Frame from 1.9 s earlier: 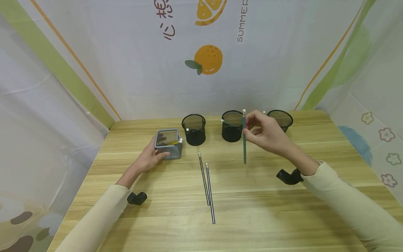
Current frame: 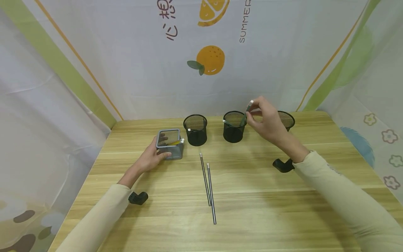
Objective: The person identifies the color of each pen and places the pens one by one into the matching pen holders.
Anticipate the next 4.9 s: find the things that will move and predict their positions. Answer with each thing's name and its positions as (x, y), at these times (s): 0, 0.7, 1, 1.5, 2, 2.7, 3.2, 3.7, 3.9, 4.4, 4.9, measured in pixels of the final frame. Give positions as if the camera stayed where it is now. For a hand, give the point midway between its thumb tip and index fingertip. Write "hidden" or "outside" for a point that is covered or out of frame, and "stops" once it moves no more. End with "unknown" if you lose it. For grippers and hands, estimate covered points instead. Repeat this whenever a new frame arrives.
green pencil with white eraser: (246, 116) (237, 126) (234, 128) stops
dark blue striped pencil: (212, 194) (212, 194) (212, 194) (212, 194) (212, 194) (212, 194) (212, 194) (212, 194) (211, 194) (216, 193) (223, 191)
right hand: (245, 112) (235, 125) (235, 126) (236, 125) (229, 134) (218, 155) (212, 166) (210, 177) (210, 177) (210, 176) (214, 174)

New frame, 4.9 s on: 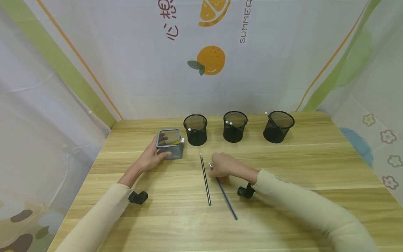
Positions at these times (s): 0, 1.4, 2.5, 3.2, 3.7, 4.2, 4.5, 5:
dark blue striped pencil: (223, 191) (257, 153) (294, 107) (311, 91) (298, 103) (281, 119) (276, 126) (276, 126)
right hand: (214, 174) (255, 137) (304, 98) (325, 80) (306, 94) (284, 115) (278, 124) (278, 127)

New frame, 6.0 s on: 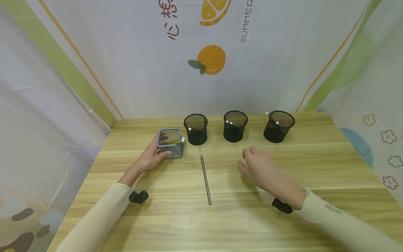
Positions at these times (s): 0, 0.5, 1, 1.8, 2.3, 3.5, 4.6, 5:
black striped pencil: (205, 179) (205, 179) (205, 179) (206, 179) (206, 179) (219, 145) (212, 123) (204, 126)
right hand: (239, 162) (214, 176) (204, 179) (202, 178) (205, 179) (218, 149) (209, 124) (202, 125)

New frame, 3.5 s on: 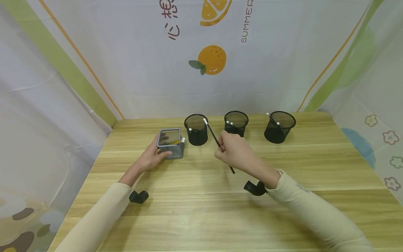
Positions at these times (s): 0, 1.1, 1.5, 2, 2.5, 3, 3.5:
black striped pencil: (219, 146) (213, 123) (205, 126) (201, 126) (202, 124) (199, 125) (198, 131)
right hand: (218, 149) (209, 124) (202, 125) (199, 127) (197, 124) (197, 125) (198, 130)

